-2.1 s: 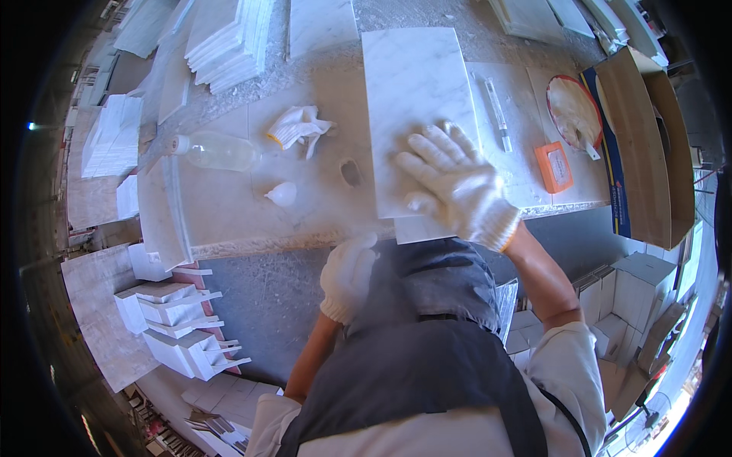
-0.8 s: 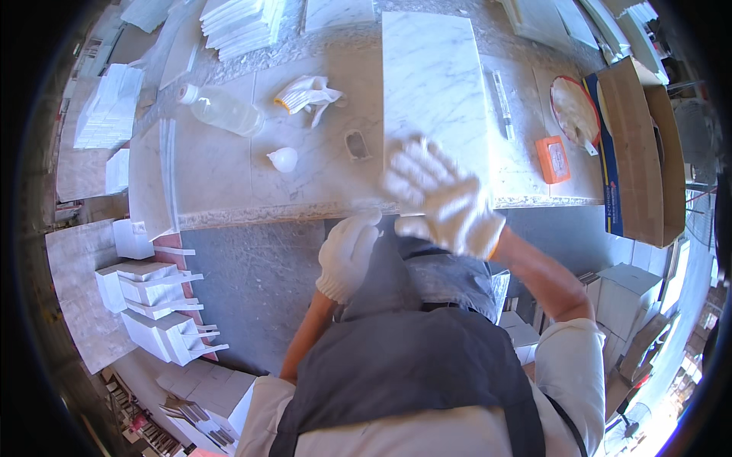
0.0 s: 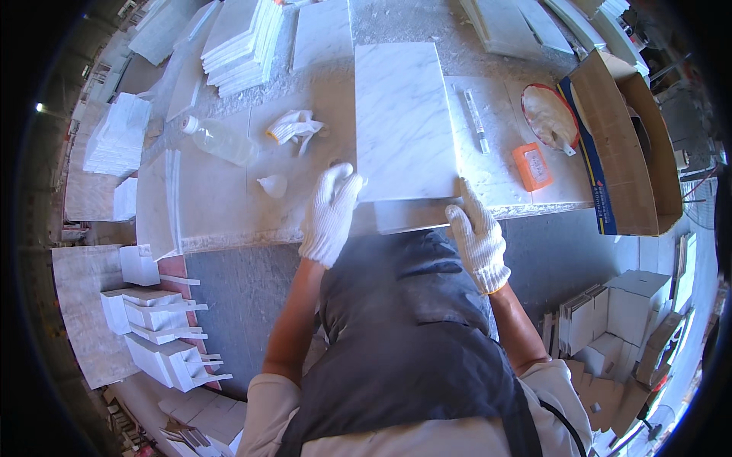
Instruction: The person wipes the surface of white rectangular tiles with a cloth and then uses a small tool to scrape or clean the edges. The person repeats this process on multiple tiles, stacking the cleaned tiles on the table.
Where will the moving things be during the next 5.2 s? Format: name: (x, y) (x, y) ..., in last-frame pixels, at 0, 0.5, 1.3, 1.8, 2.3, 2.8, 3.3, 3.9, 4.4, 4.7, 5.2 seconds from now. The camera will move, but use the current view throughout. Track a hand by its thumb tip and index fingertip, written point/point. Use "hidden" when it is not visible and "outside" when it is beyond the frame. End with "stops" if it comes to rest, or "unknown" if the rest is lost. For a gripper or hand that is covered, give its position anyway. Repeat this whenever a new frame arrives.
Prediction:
white marble tile: (404, 120) (393, 121) (404, 122) (405, 126) (370, 34) (287, 13) (252, 14) (250, 10) (248, 7) (247, 3) hidden
left hand: (356, 178)/(349, 169) (356, 147)/(354, 153) (372, 149)/(370, 151) (220, 207)/(222, 196) (223, 220)/(212, 219) (233, 209)/(222, 205) stops
right hand: (450, 210)/(461, 185) (417, 228)/(430, 194) (437, 139)/(425, 119) (427, 149)/(425, 128) (414, 26)/(406, 33) outside/(314, 5) outside/(276, 1) outside/(273, 1) outside outside outside

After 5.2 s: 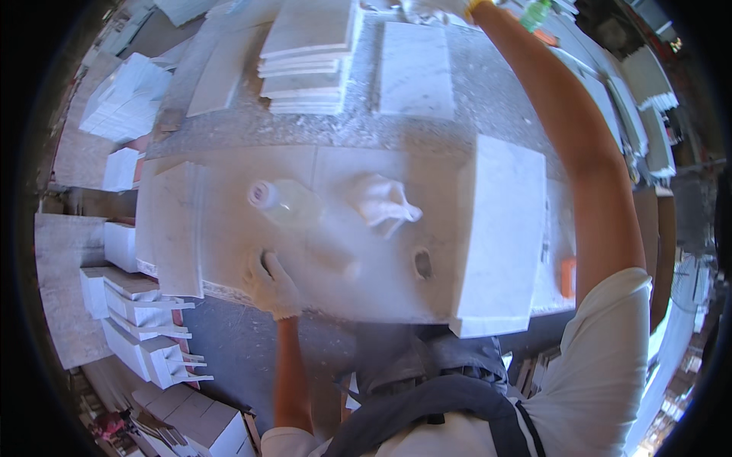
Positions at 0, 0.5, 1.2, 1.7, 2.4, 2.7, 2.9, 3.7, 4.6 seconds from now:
white marble tile: (504, 226) (504, 226) (501, 236) (510, 254) (510, 254) (508, 241) (488, 225) (483, 227) (485, 232)
left hand: (270, 257)/(261, 251) (256, 260)/(250, 252) (339, 342)/(333, 331) (373, 339)/(371, 326) (401, 341)/(402, 324) (414, 336)/(414, 320) (415, 328)/(414, 311) (444, 287)/(427, 269) (451, 254)/(433, 252)
right hand: outside (439, 293)/(433, 258) (496, 222)/(503, 178) (427, 390)/(417, 374) (489, 356)/(494, 326) (452, 280)/(450, 232) (466, 178)/(467, 138) (526, 171)/(534, 154) (511, 272)/(520, 248)

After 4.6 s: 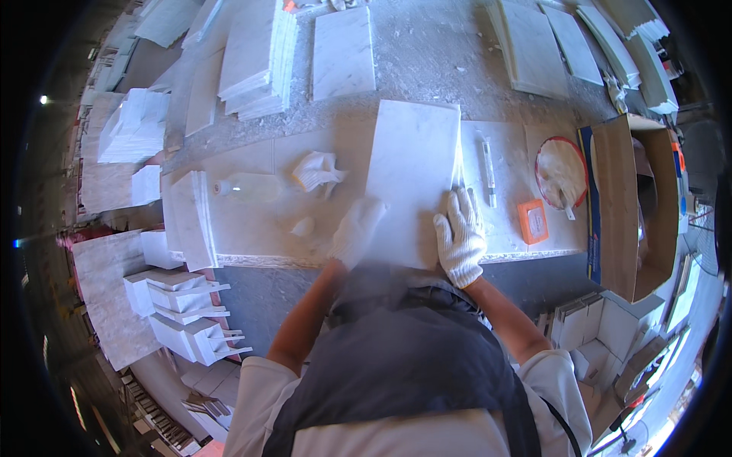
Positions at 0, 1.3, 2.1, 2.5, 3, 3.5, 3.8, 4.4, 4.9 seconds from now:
white marble tile: (411, 183) (202, 109) (217, 86) (224, 87) (203, 94) stops
white marble tile: hidden (247, 126) (247, 126) (247, 126) (247, 126) (247, 126) (247, 126) (247, 126) (427, 181)
left hand: (380, 206)/(376, 206) (188, 194)/(184, 173) (201, 219)/(189, 212) (201, 220)/(191, 213) (203, 219)/(192, 213) (205, 217)/(195, 212) (199, 221)/(190, 215) (144, 222)/(146, 210) (241, 263)/(244, 242)
right hand: (442, 218)/(452, 194) (206, 85)/(216, 83) (215, 75)/(228, 76) (221, 84)/(239, 82) (152, 133)/(159, 127) (140, 225)/(144, 217) (147, 223)/(148, 212) (204, 266)/(190, 246) (395, 187)/(401, 150)

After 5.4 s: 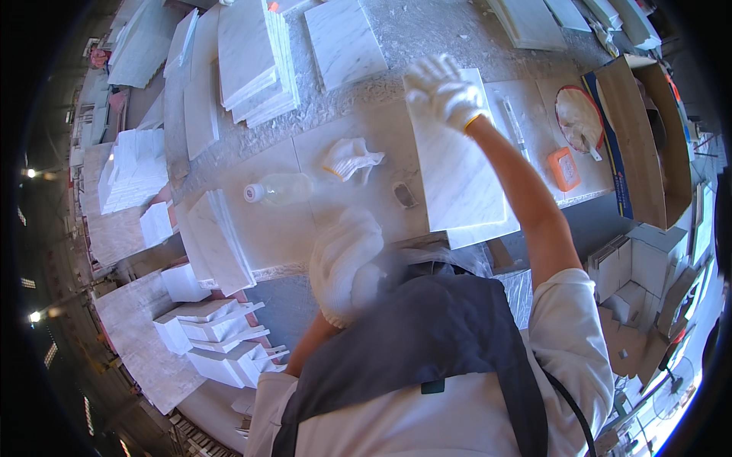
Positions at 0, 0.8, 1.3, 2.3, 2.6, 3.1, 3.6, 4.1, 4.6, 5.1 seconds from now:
thin metal scraper blade: (594, 152) (594, 152) (594, 152) (594, 152) (589, 147) (603, 140) (592, 132) (589, 122) (435, 94) (425, 93)
left hand: (374, 260)/(373, 236) (394, 258)/(394, 236) (386, 243)/(387, 228) (353, 225)/(331, 210) (346, 217)/(341, 212) (355, 212)/(354, 207) (354, 214)/(349, 207) (366, 210)/(362, 204) (398, 219)/(399, 213) (384, 221)/(376, 220)
right hand: (407, 95)/(411, 68) (448, 98)/(446, 73) (507, 212)/(518, 184) (596, 170)/(609, 169) (589, 149)/(591, 145) (599, 142)/(601, 139) (595, 141)/(593, 138) (597, 140)/(594, 131) (454, 102)/(452, 97) (442, 103)/(445, 93)

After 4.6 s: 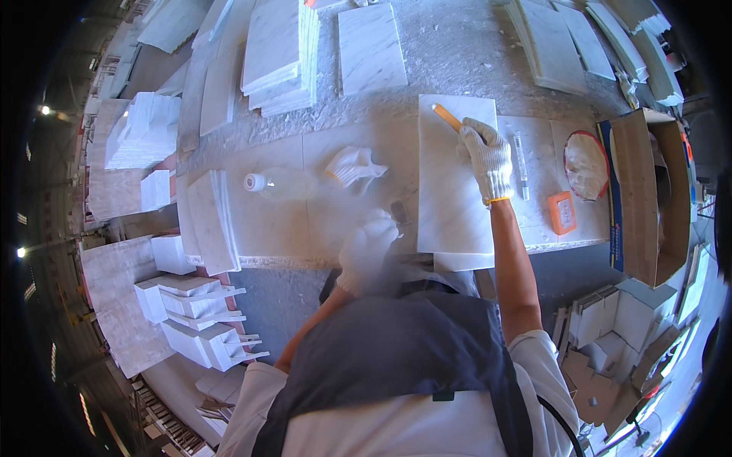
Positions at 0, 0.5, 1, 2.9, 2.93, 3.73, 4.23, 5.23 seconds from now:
thin metal scraper blade: (448, 118) (439, 115) (473, 145) (428, 105) (427, 108) (442, 145) stops
small glue bottle with thin nozzle: hidden hidden hidden (391, 191) (393, 191) (399, 116) stops
left hand: (389, 233)/(391, 228) (375, 233)/(367, 231) (368, 225)/(362, 213) (388, 186)/(386, 172) (390, 185)/(387, 173) (393, 131)/(392, 111) (393, 122)/(392, 105) (402, 114)/(392, 106)
right hand: (466, 129)/(464, 123) (454, 128)/(458, 119) (474, 166)/(466, 160) (431, 122)/(431, 100) (432, 125)/(431, 104) (445, 170)/(445, 147) (442, 181)/(447, 148) (441, 170)/(445, 149)

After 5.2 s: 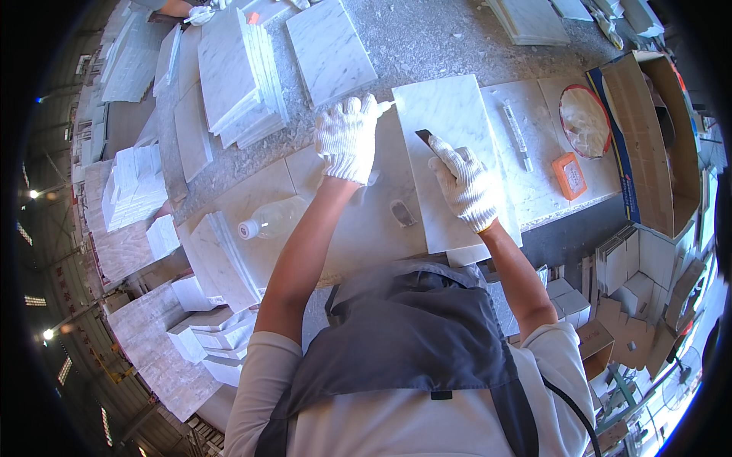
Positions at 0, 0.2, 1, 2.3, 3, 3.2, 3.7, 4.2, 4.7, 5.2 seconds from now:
thin metal scraper blade: (428, 139) (428, 139) (440, 140) (593, 145) (587, 139) (590, 144) (513, 225) (505, 228) (495, 234) (497, 238)
small glue bottle with thin nozzle: (379, 110) (379, 110) (399, 190) hidden hidden hidden hidden (448, 256) hidden hidden
left hand: (379, 112)/(366, 107) (375, 112)/(367, 104) (398, 181)/(385, 166) (361, 237)/(334, 215) (353, 262)/(339, 249) (395, 250)/(388, 238) (462, 254)/(465, 244) (449, 253)/(456, 242) stops
right hand: (434, 164)/(433, 141) (435, 164)/(432, 142) (447, 163)/(439, 132) (596, 156)/(596, 146) (587, 145)/(586, 133) (589, 150)/(591, 137) (519, 239)/(520, 220) (510, 250)/(512, 230) (499, 257)/(501, 235) (499, 258)/(501, 239)

